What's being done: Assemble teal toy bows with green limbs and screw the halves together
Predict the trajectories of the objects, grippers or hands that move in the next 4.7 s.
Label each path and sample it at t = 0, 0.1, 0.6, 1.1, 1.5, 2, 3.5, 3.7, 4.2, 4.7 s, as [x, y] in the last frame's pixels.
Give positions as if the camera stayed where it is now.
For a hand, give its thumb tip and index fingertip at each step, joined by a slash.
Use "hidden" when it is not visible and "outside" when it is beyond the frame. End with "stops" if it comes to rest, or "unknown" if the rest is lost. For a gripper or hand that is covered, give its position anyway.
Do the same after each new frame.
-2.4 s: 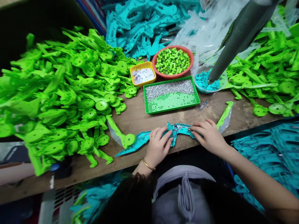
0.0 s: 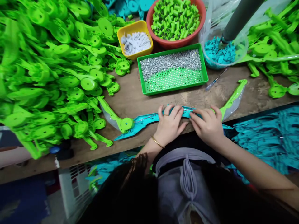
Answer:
left hand: [187, 122]/[185, 110] [188, 121]/[187, 110] [188, 121]/[191, 111] [189, 122]/[189, 109] [176, 116]/[173, 106] [177, 115]/[176, 115] [168, 125]/[166, 116] [168, 126]/[166, 116] [184, 126]/[181, 110] [188, 123]/[183, 108]
right hand: [193, 120]/[190, 115] [194, 121]/[189, 116] [199, 126]/[196, 118] [204, 118]/[203, 115] [201, 114]/[199, 112] [183, 112]/[183, 111] [179, 121]/[176, 116] [178, 122]/[176, 117] [186, 112]/[182, 107] [189, 110]/[187, 108]

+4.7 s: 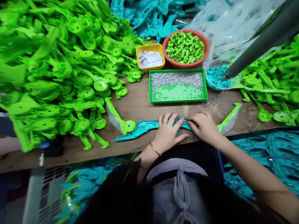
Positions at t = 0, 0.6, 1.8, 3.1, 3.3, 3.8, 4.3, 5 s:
left hand: [187, 134]/[184, 120] [186, 133]/[184, 123] [121, 136]/[121, 133] [130, 95]/[135, 93] [156, 61]/[162, 62] [88, 101]/[84, 73] [85, 41]/[92, 34] [108, 59]/[114, 48]
right hand: [189, 123]/[187, 121] [188, 121]/[187, 122] [169, 98]/[169, 92] outside outside [144, 15]/[144, 15] [135, 32]/[139, 29] [135, 88]/[131, 88]

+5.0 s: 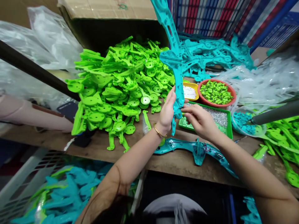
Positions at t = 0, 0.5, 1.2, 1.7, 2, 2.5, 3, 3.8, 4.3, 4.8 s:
teal bow cover half: [175, 59] [185, 59] [177, 75] [187, 131] [194, 177] [203, 193] [203, 196] [190, 120] [189, 150] [212, 126]
small green peg with spring: [184, 110] [187, 113] [209, 137] hidden hidden hidden hidden hidden hidden hidden
small green peg with spring: hidden hidden hidden hidden [199, 92] [175, 134] [175, 137] [197, 57] [215, 112] [226, 149]
left hand: [174, 93]/[178, 86] [182, 95]/[186, 86] [157, 89]/[157, 80] unknown
right hand: [186, 116]/[181, 114] [190, 117]/[185, 116] [198, 117]/[190, 121] [213, 84]/[210, 87] [202, 95]/[200, 94] [177, 143]/[175, 138] [182, 151]/[180, 141] [206, 109]/[206, 92] [212, 145]/[212, 127] [230, 146]/[233, 131]

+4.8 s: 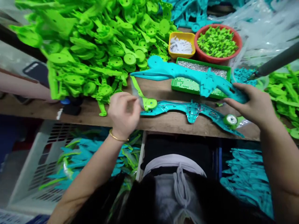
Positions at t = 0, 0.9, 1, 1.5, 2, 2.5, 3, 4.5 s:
teal bow cover half: [207, 82] [146, 122] [152, 123] [168, 137] [165, 137] [198, 91] [199, 93] [146, 102]
small green peg with spring: [220, 105] [223, 101] [223, 102] [230, 88] [214, 90] hidden hidden hidden
left hand: [141, 103]/[142, 100] [188, 94]/[188, 80] [191, 99]/[192, 78] [205, 115]/[200, 76] [197, 113]/[197, 80] [191, 101]/[206, 82] [148, 91]/[144, 58] [163, 122]/[158, 128]
right hand: [224, 101]/[229, 85] [219, 104]/[217, 106] [220, 104]/[218, 106] [223, 96]/[223, 90] [211, 94]/[211, 91] [206, 106]/[211, 80] [234, 114]/[236, 99] [224, 122]/[221, 121]

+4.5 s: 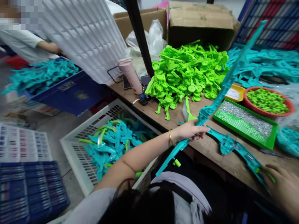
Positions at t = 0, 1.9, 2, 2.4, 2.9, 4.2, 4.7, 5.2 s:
teal bow cover half: [206, 113] hidden [212, 78] [205, 83] [213, 109] [215, 118] [217, 119] [212, 124]
small green peg with spring: [177, 163] hidden [208, 130] [198, 124] [187, 141] [186, 151] [181, 150] [175, 149]
small green peg with spring: hidden hidden hidden hidden [275, 64] [274, 74] [264, 77] [270, 87]
left hand: [215, 129]/[204, 134] [172, 73]/[173, 71] [194, 93]/[195, 88] [208, 105]/[208, 96] [206, 127]/[206, 120] [205, 135]/[204, 122] [202, 134]/[207, 122] [199, 138]/[199, 127]

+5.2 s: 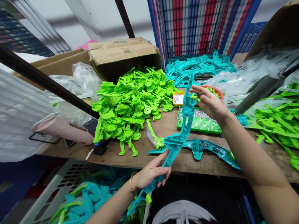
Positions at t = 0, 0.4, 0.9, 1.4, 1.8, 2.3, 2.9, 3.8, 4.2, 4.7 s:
teal bow half with wiring: [198, 147] [198, 147] [198, 147] [198, 147] [198, 147] [198, 147] [198, 147] [198, 148] [203, 144] [207, 144]
teal bow cover half: [177, 141] [182, 145] [182, 140] [190, 134] [207, 134] [198, 145] [198, 145] [205, 143] [209, 140] [215, 140]
green limb with clear blade: [257, 142] [257, 142] [257, 142] [257, 142] [257, 142] [257, 142] [257, 142] [257, 142] [257, 142] [256, 134]
small green peg with spring: [194, 97] [201, 101] [211, 109] hidden hidden hidden hidden hidden hidden hidden
left hand: [168, 167]/[169, 148] [171, 171]/[174, 153] [166, 163]/[168, 147] [171, 140]/[176, 130] [141, 152]/[135, 146] [150, 151]/[144, 143] [149, 153]/[144, 145] [241, 156]/[228, 152] [243, 158]/[224, 151] [246, 158]/[226, 152]
right hand: [198, 97]/[192, 88] [200, 104]/[198, 97] [236, 95]/[208, 96] [221, 147]/[218, 128] [236, 158]/[233, 138] [228, 161]/[228, 141] [224, 163]/[226, 144] [257, 165]/[255, 173] [259, 166]/[251, 171] [265, 156]/[253, 158]

